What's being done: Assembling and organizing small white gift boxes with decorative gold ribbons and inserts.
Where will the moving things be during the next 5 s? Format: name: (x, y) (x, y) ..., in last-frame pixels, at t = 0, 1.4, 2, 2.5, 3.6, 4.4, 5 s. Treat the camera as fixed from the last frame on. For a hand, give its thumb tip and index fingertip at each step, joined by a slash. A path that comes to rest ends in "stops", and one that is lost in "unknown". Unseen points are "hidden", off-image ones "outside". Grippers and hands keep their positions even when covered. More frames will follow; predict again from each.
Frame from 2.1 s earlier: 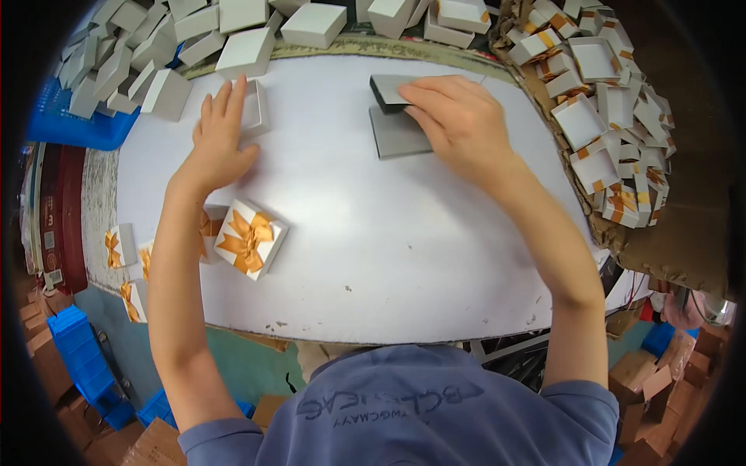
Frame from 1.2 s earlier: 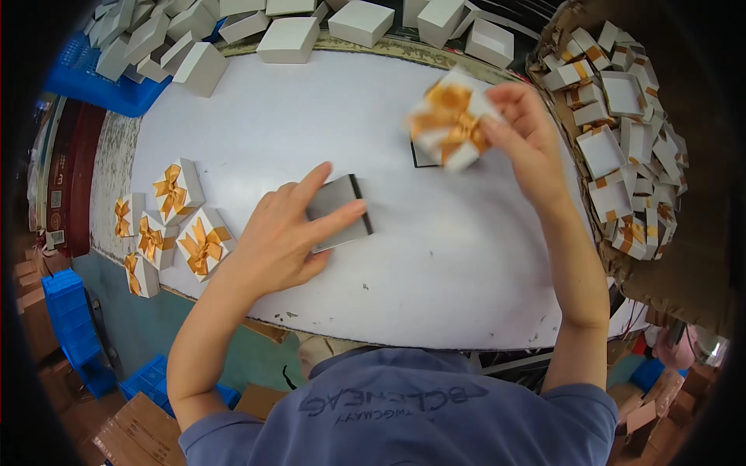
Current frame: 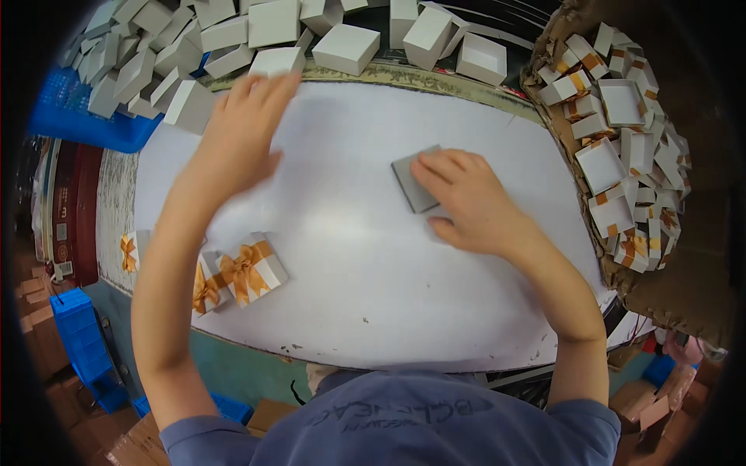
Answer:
gray foam insert: (421, 178) (390, 267) hidden hidden hidden hidden hidden
white box base: hidden (385, 263) (409, 286) hidden hidden hidden hidden
white lid with gold bow: hidden (536, 105) (417, 271) (235, 334) (223, 341) stops
white box base: hidden (365, 156) (365, 156) (365, 156) (393, 257) (365, 287) (352, 284)
gray foam insert: hidden hidden hidden hidden (446, 99) (355, 282) (348, 277)
stack of gray foam inserts: hidden hidden hidden outside (438, 132) stops
left hand: (267, 146)/(292, 78) (382, 300)/(398, 259) (404, 300)/(411, 238) (259, 355)/(205, 329) (379, 285)/(367, 217) (356, 316)/(379, 305) (351, 307)/(366, 298)
right hand: (440, 215)/(416, 166) (548, 119)/(541, 94) (425, 264)/(417, 225) unknown

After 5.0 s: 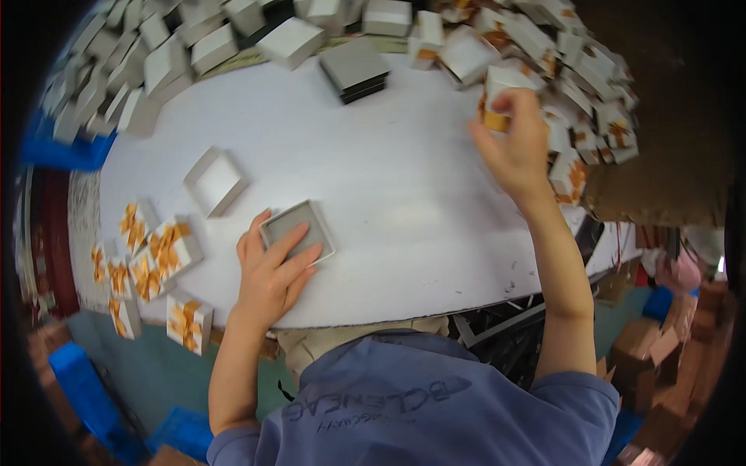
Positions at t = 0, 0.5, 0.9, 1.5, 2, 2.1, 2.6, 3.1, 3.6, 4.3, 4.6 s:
white box base: (296, 234) (323, 257) hidden hidden hidden hidden hidden hidden hidden hidden hidden
white lid with gold bow: (509, 97) (324, 230) (324, 239) (218, 269) (218, 269) (218, 269) (218, 269) (218, 269) (229, 260) (236, 270) (236, 270)
white box base: (216, 181) (216, 181) (216, 181) (333, 214) (341, 218) (327, 226) (369, 242) hidden hidden hidden hidden
gray foam insert: (353, 63) (353, 63) (353, 63) (361, 57) (340, 217) (325, 225) hidden hidden hidden hidden hidden
white lid with gold bow: hidden (451, 68) (451, 68) (451, 68) (451, 68) (457, 65) (345, 226) (339, 227) (312, 241) stops
left hand: (305, 266)/(315, 251) (327, 271)/(276, 188) (317, 277)/(305, 216) (337, 248)/(327, 175) (354, 262)/(354, 207) (341, 269)/(351, 227) (368, 248)/(351, 176) (357, 261)/(338, 189) (256, 276)/(217, 263) (272, 281)/(240, 263) (273, 282)/(242, 263)
right hand: (472, 126)/(489, 104) (321, 214)/(311, 184) (340, 227)/(315, 181) (375, 73)/(367, 65) (395, 193)/(391, 185) (464, 101)/(460, 87) (369, 200)/(355, 174) (354, 200)/(341, 177) (226, 244)/(224, 234) (228, 256)/(237, 249) (228, 253)/(229, 252)

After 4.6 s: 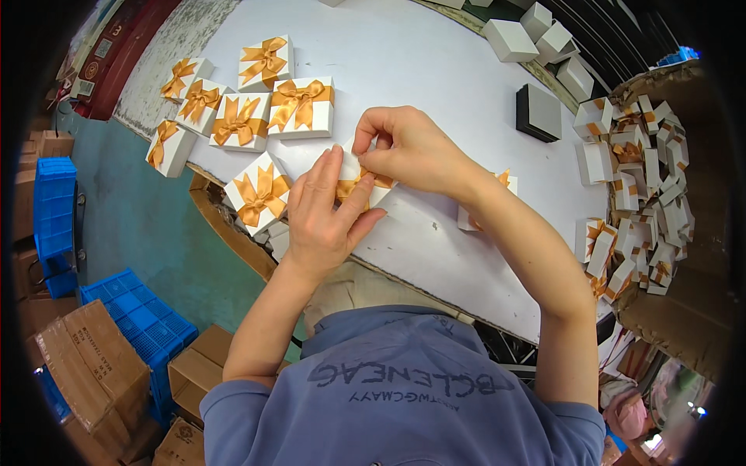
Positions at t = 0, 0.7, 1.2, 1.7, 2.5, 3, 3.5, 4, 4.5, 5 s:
white lid with gold bow: (260, 193) (260, 193) (260, 193) (260, 193) (260, 193) (260, 193) (185, 194) hidden hidden hidden
white lid with gold bow: (360, 178) (364, 177) (366, 175) (365, 175) (365, 172) (367, 165) (272, 133) hidden hidden hidden
white lid with gold bow: (488, 199) (488, 199) (488, 199) (488, 199) (488, 199) (479, 198) (404, 110) (231, 179) (212, 197) hidden
white gift box with gold bow: (183, 79) (183, 79) (183, 79) (183, 79) (183, 79) (183, 79) (183, 79) (162, 81) hidden hidden
white gift box with gold bow: (169, 147) (169, 147) (169, 147) (169, 147) (169, 147) (169, 147) (169, 147) (189, 122) hidden hidden
white gift box with gold bow: (266, 63) (266, 63) (266, 63) (266, 63) (266, 63) (266, 63) (266, 63) (234, 57) (175, 166) hidden
white gift box with gold bow: (240, 121) (240, 121) (240, 121) (240, 121) (240, 121) (240, 121) (220, 114) hidden hidden hidden
right hand: (366, 157)/(368, 158) (375, 153)/(380, 151) (372, 148)/(377, 150) (371, 148)/(375, 150) (363, 152)/(363, 118) (437, 192)/(450, 134) (390, 148)/(422, 78) (243, 223)/(242, 150) (266, 234)/(216, 217) (293, 217)/(258, 170)

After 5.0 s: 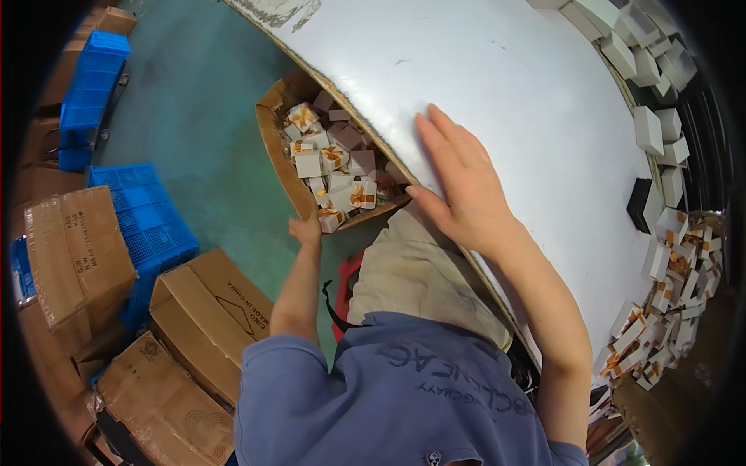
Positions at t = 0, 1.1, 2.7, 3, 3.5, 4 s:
stack of gray foam inserts: (645, 206) (645, 206) (641, 203) (632, 213) (636, 224) (640, 235)
white box base: hidden hidden (576, 45) (568, 133) (561, 336) (561, 336)
white box base: hidden hidden hidden (614, 58) (629, 123) (629, 123)
white box base: hidden hidden outside (574, 87) (588, 136) (595, 168)
left hand: (316, 206)/(300, 215) (344, 192)/(347, 192) outside (627, 76)/(620, 39) (566, 136)/(608, 138) (599, 118)/(600, 109)
right hand: (418, 193)/(412, 126) (431, 198)/(413, 134) (618, 202)/(654, 187) (612, 221)/(642, 202) (626, 238)/(646, 217) (575, 272)/(601, 254)

